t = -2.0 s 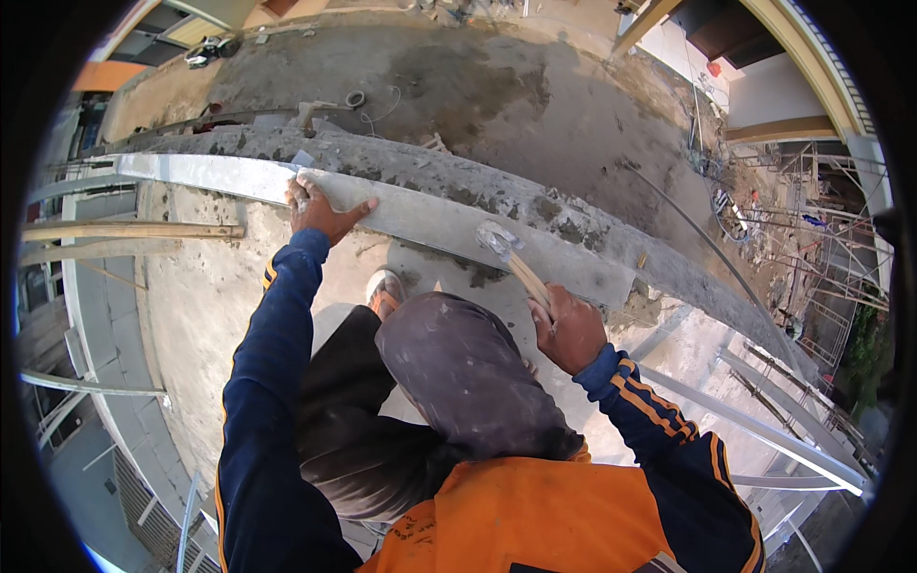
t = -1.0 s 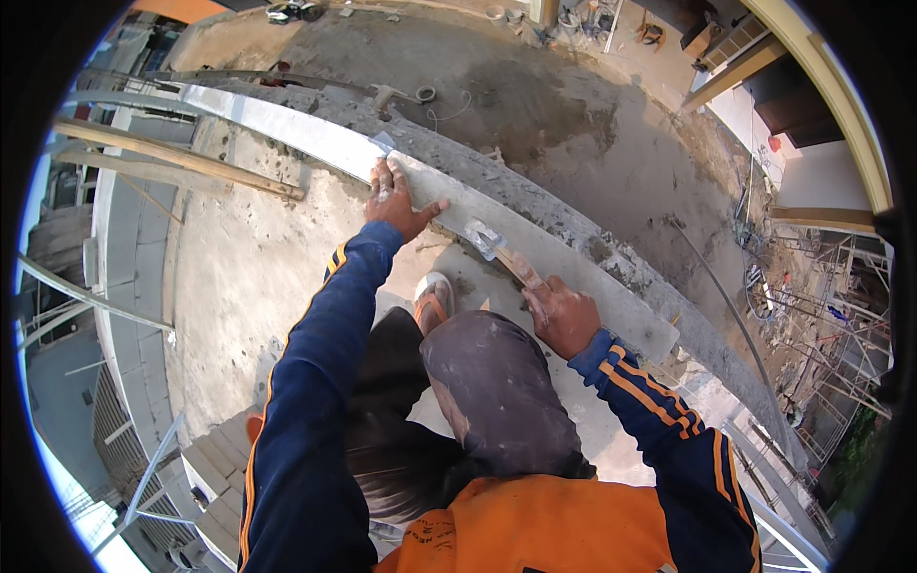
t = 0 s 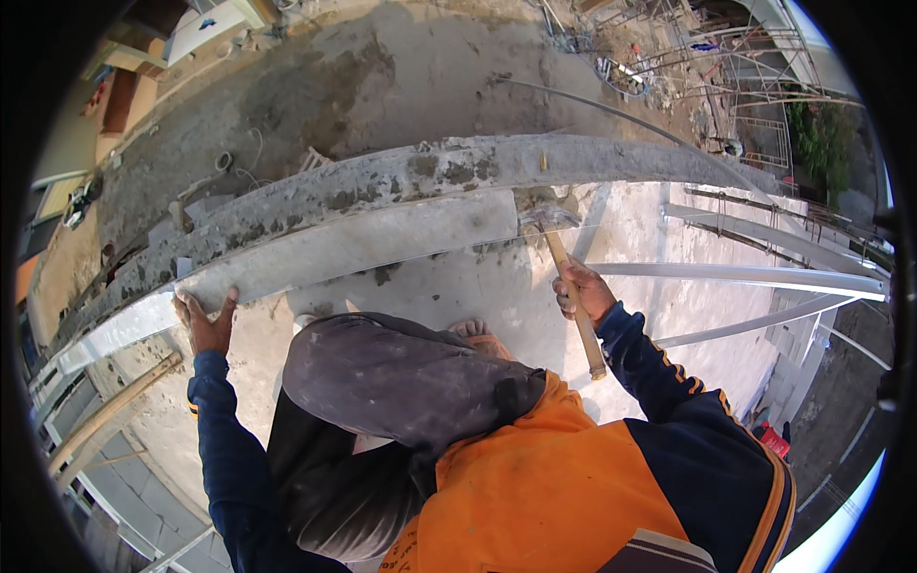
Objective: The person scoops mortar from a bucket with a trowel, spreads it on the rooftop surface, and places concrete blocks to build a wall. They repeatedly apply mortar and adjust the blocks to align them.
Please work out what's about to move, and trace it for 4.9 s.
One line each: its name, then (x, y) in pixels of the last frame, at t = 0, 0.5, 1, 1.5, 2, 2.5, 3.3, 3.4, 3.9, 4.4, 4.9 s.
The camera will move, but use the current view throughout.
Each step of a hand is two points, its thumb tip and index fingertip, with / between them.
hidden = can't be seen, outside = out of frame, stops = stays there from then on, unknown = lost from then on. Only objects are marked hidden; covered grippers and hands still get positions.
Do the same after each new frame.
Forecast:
wooden-handled hammer: (565, 272) (557, 265) (564, 272) (418, 281) (397, 280) (574, 266) (563, 290) (562, 288) (532, 305) (497, 310) hidden
light grey concrete block: (358, 241) (345, 247) (336, 239) (305, 245) (333, 241) (348, 243) (351, 248) (349, 244) (341, 240) (342, 238) (330, 239)
left hand: (233, 293)/(179, 293) (210, 286)/(183, 324) (211, 286)/(208, 289) (212, 279)/(207, 282) (212, 282)/(205, 284) (205, 292)/(201, 289) (204, 297)/(200, 293) (206, 293)/(200, 289) (208, 288)/(201, 286) (208, 286)/(211, 287) (251, 273)/(258, 285)
right hand: (564, 265)/(557, 262) (563, 258)/(553, 252) (566, 259)/(556, 247) (481, 296)/(452, 262) (451, 295)/(419, 270) (573, 266)/(572, 246) (564, 285)/(559, 259) (563, 296)/(562, 265) (551, 330)/(550, 302) (558, 200)/(553, 173) (540, 226)/(530, 172)

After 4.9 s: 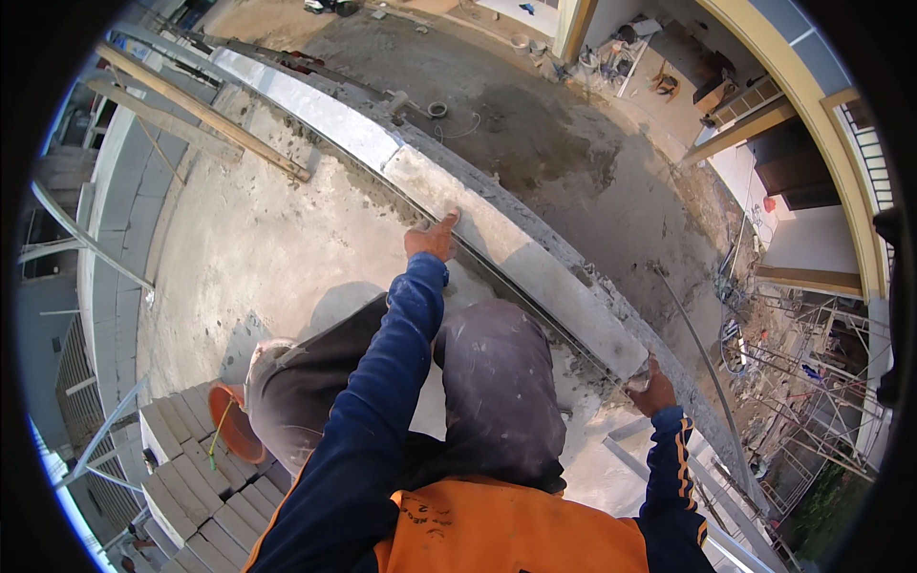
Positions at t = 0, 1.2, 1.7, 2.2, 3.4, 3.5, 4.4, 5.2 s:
light grey concrete block: (519, 258) (489, 210) (560, 215) (314, 200) (320, 268) (283, 313) (257, 299) (237, 319)
left hand: (454, 210)/(437, 219) (469, 223)/(471, 228) (442, 188)/(452, 199) (83, 212)/(137, 144) (195, 248)/(205, 200) (223, 307)/(204, 230) (192, 290)/(139, 222) (243, 491)/(219, 499)
right hand: (628, 391)/(654, 354) (526, 275)/(513, 213) (596, 290)/(596, 207) (502, 391)/(291, 417) (341, 385)/(358, 332) (327, 408)/(335, 352) (385, 388)/(372, 353) (313, 468)/(293, 455)

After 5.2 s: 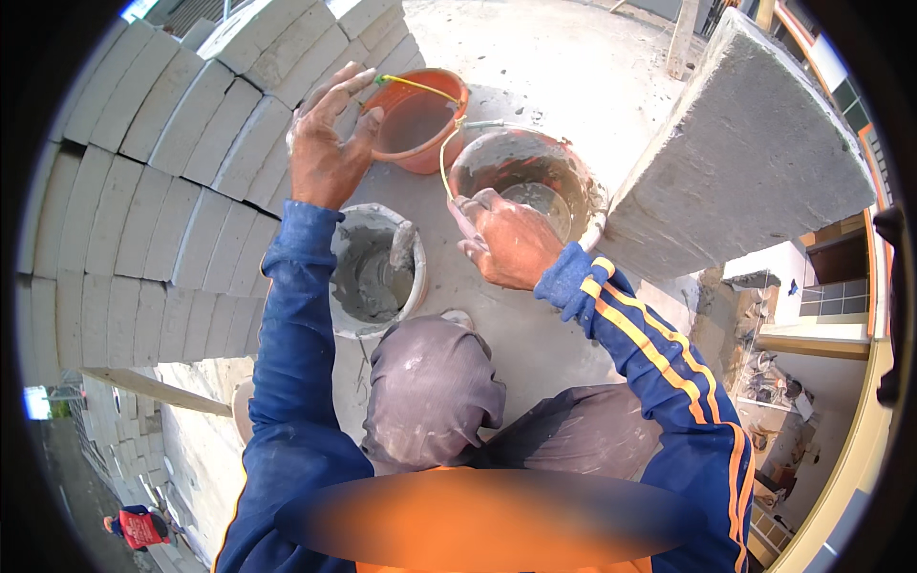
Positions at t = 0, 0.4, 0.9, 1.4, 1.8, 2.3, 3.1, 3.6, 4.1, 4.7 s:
light grey concrete block: (734, 172) (734, 172) (734, 172) (734, 172) (734, 172) (734, 172) (729, 147) (715, 142) (716, 126) (705, 134)
mortar trowel: (397, 261) (393, 272) (393, 236) (387, 291) (475, 227) (720, 364) (781, 263) (721, 295) (784, 297) (745, 313)
grey mortar-coated bucket with pale green handle grip: (372, 269) (367, 272) (368, 237) (374, 242) (350, 277) (332, 264) hidden hidden hidden hidden
left hand: (382, 138)/(356, 93) (331, 309)/(327, 303) (318, 284)/(300, 246) (321, 299)/(305, 262) (308, 310)/(307, 309) (283, 227)/(265, 191) (695, 106)/(676, 56) (670, 84)/(648, 32) (666, 89)/(651, 35) (648, 73)/(634, 24)
right hand: (465, 252)/(466, 215) (409, 263)/(411, 249) (429, 260)/(425, 239) (416, 302)/(426, 301) (543, 305)/(534, 267) (698, 453)/(703, 419) (721, 318)/(755, 311) (670, 326)/(697, 325) (715, 348)/(751, 343) (685, 356)/(715, 350)

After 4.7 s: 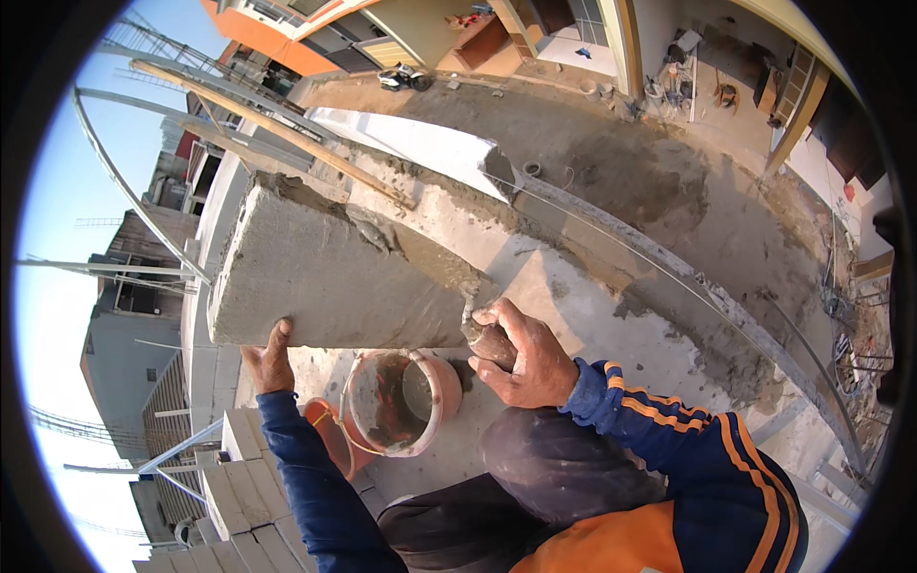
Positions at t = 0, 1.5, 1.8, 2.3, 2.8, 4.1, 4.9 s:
light grey concrete block: (330, 275) (339, 276) (320, 274) (343, 280) (332, 280) (335, 291) (341, 295)
mortar trowel: (451, 275) (468, 256) (399, 233) (462, 273) (452, 256) (459, 267) (513, 315)
right hand: (478, 357)/(482, 316) (487, 304)/(496, 282) (434, 317)/(439, 276) (481, 334)/(489, 306) (475, 320)/(481, 289) (482, 328)/(486, 297) (530, 362)/(534, 342)

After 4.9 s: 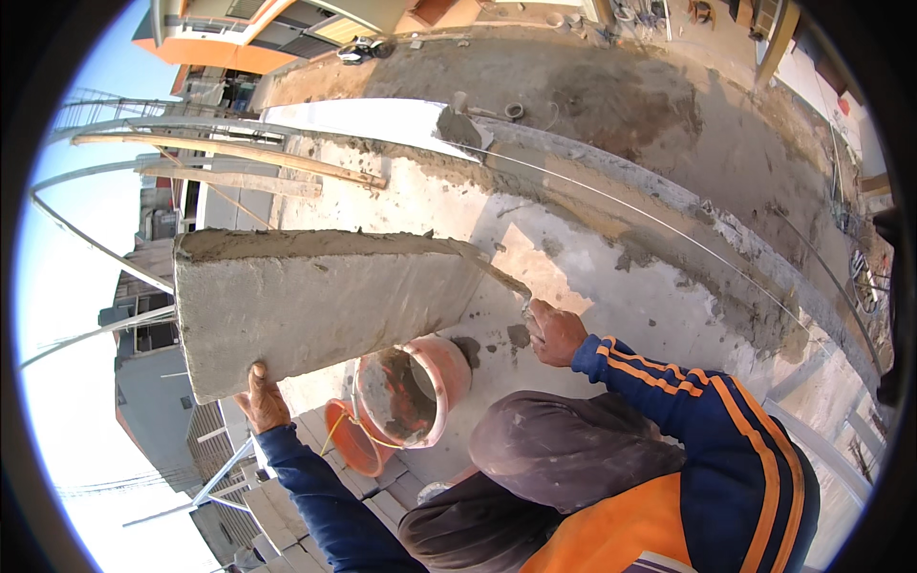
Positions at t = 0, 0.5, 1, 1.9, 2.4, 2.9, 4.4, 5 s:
light grey concrete block: (318, 308) (321, 302) (319, 295) (291, 269) (318, 270) (404, 371) (577, 161) (579, 164)
mortar trowel: (507, 282) (500, 267) (484, 265) (447, 341) (423, 392) (423, 392) hidden hidden
left hand: (258, 368)/(233, 356) (258, 364)/(237, 353) (260, 358)/(238, 348) (263, 258)/(226, 304) (329, 330)/(355, 256) (265, 415)/(253, 299) (516, 163)/(539, 116) (514, 166)/(537, 120)
right hand: (531, 333)/(532, 311) (530, 318)/(523, 294) (500, 323)/(501, 297) (394, 324)/(385, 264) (434, 295)/(433, 238) (558, 396)/(494, 315) (663, 215)/(625, 149) (657, 219)/(620, 154)

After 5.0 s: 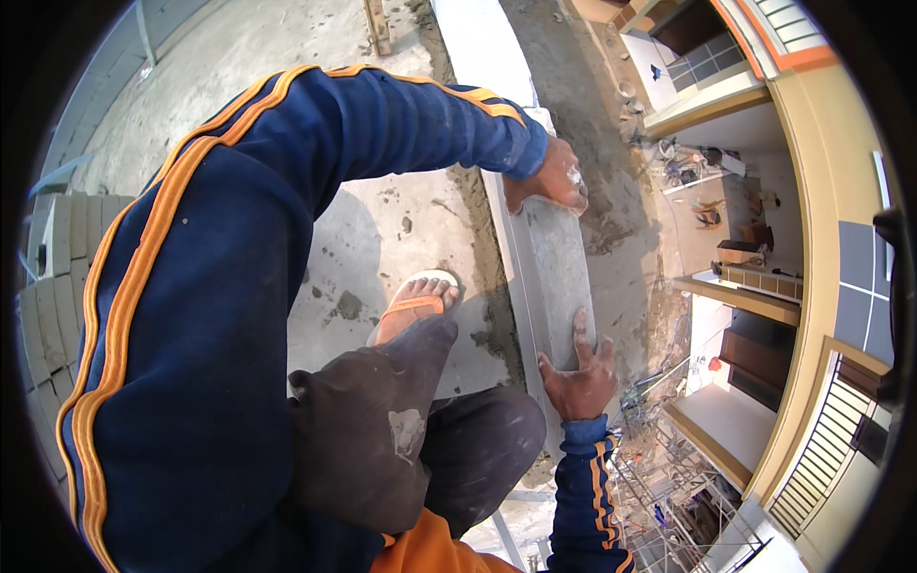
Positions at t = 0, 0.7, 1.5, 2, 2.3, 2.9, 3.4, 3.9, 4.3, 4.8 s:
wooden-handled hammer: hidden hidden hidden hidden hidden (423, 453) (585, 395) (569, 273) (549, 252) (540, 256)
light grey concrete block: (550, 272) (548, 277) (542, 255) (548, 254) (501, 297) (491, 288) (519, 267) (528, 240) (528, 238) (538, 277)
left hand: (509, 205)/(568, 203) (510, 196)/(577, 199) (524, 129)/(554, 88) (511, 122)/(487, 121) (492, 100)/(482, 100) (482, 90)/(475, 91) (500, 113)/(487, 121) (508, 124)/(500, 123) (505, 123)/(496, 123) (530, 176)/(515, 101)
right hand: (547, 360)/(582, 310) (545, 356)/(580, 307) (556, 379)/(597, 341) (554, 375)/(594, 340) (551, 471)/(537, 457) (425, 475)/(435, 477) (588, 435)/(613, 419) (567, 323)/(584, 284) (553, 315)/(565, 272) (541, 325)/(563, 282)

